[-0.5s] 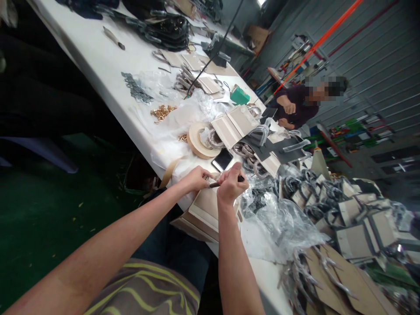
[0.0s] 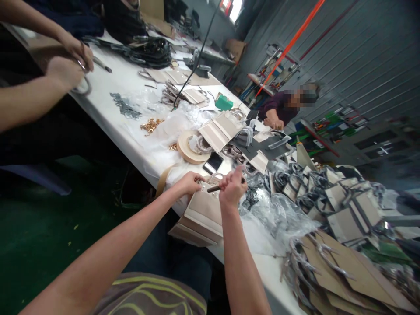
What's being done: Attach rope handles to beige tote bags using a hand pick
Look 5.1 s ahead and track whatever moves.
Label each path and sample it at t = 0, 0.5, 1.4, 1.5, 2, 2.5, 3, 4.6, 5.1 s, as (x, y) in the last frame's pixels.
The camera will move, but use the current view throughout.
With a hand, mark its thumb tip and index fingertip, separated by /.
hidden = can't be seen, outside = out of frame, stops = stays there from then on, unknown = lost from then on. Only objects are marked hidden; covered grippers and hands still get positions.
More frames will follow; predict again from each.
dark metal hand pick: (222, 186) (240, 212) (264, 246) stops
beige tote bag panel: (202, 214) (204, 210) (205, 213) (205, 213) (209, 217) (214, 209) stops
beige tape strip: (162, 181) (162, 181) (162, 181) (162, 181) (162, 181) (162, 181) (161, 186) (213, 246) (273, 280)
tan tape backing paper strip: hidden hidden hidden hidden hidden hidden hidden (220, 293) (251, 298)
left hand: (201, 189)/(207, 183) (203, 187)/(205, 180) (205, 186)/(200, 189) (206, 186)/(200, 191) (157, 197)/(154, 196) (144, 211)/(141, 209) (159, 199)/(159, 195) (190, 200)/(185, 183) unknown

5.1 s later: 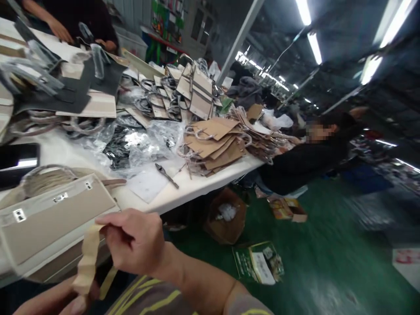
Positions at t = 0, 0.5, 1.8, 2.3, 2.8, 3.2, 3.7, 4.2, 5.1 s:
beige tote bag panel: (56, 226) (56, 226) (56, 226) (56, 226) (56, 226) (56, 226) (56, 226) (63, 238) (49, 250)
beige tape strip: (88, 258) (11, 256) outside (53, 267) (75, 242) (47, 247) (31, 264) (17, 208) (6, 217)
tan tape backing paper strip: (108, 282) hidden outside hidden hidden hidden outside hidden hidden
right hand: (105, 229)/(92, 220) (47, 271)/(44, 272) (42, 269)/(9, 277) (62, 251)/(48, 251) (71, 255)/(68, 255) (96, 245)/(85, 250) (72, 234)/(72, 242) (50, 197)/(50, 186) (41, 203)/(41, 205)

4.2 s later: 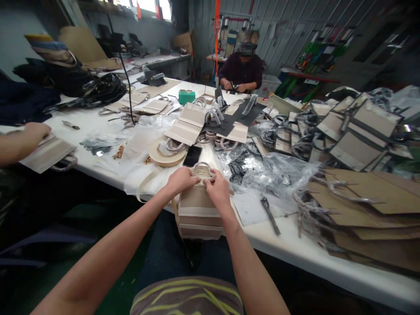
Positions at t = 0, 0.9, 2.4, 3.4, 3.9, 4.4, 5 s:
beige tote bag panel: (199, 206) (196, 208) (195, 198) stops
beige tape strip: (199, 179) (195, 181) (176, 196) (183, 191) stops
left hand: (199, 180)/(192, 185) (197, 180)/(192, 178) (177, 202)/(177, 212) (187, 200)/(189, 205) stops
right hand: (206, 180)/(207, 173) (201, 181)/(200, 181) (195, 186)/(193, 184) (189, 180)/(189, 183) (188, 180)/(189, 183) (189, 184)/(186, 184) (188, 184)/(186, 188)

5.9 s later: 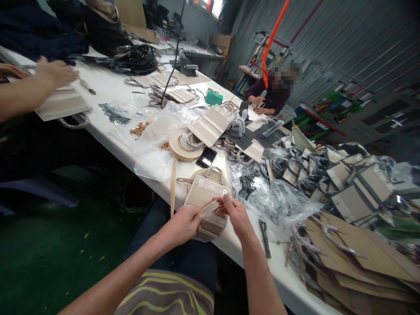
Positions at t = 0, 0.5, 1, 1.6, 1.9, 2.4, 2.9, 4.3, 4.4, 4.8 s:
beige tape strip: (209, 207) (221, 215) (226, 205) (224, 203) (224, 201) (223, 202) (223, 204) (223, 206) stops
left hand: (204, 217)/(202, 228) (219, 222)/(215, 231) (227, 212)/(226, 224) (227, 214)/(223, 220) (226, 213)/(222, 219) (226, 212)/(223, 219) (227, 211)/(224, 221) (225, 218)/(225, 229) (226, 220)/(226, 230) (228, 227)/(228, 239)
right hand: (223, 195)/(213, 201) (227, 209)/(227, 204) (232, 198)/(229, 195) (229, 191)/(224, 185) (228, 191)/(224, 185) (229, 188)/(228, 187) (226, 195)/(222, 194) (225, 194)/(224, 201) stops

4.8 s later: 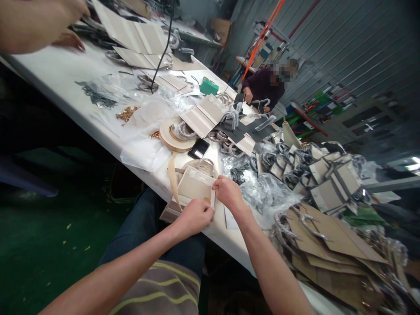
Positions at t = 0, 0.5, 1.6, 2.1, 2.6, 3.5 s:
beige tape strip: (212, 199) (203, 203) (174, 213) (173, 224) (180, 233) (176, 226)
left hand: (216, 215)/(216, 226) (205, 212)/(199, 226) (171, 227)/(165, 238) (170, 235)/(164, 234) (186, 248)/(167, 245) (183, 247)/(157, 238)
right hand: (216, 186)/(214, 192) (214, 182)/(215, 182) (167, 220)/(172, 192) (187, 231)/(178, 208) (182, 238)/(179, 213) (181, 230)/(178, 239)

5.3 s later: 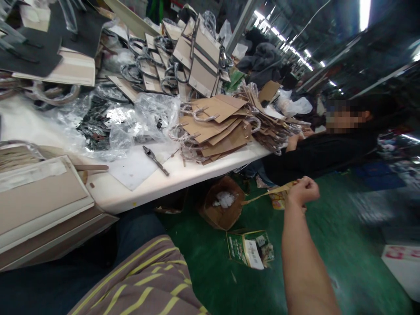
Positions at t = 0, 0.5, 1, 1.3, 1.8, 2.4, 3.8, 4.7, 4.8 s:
tan tape backing paper strip: (272, 192) (250, 199) hidden hidden hidden hidden hidden hidden hidden
right hand: (306, 179)/(301, 176) (256, 194)/(261, 193) (150, 239)/(147, 236) outside outside outside unknown

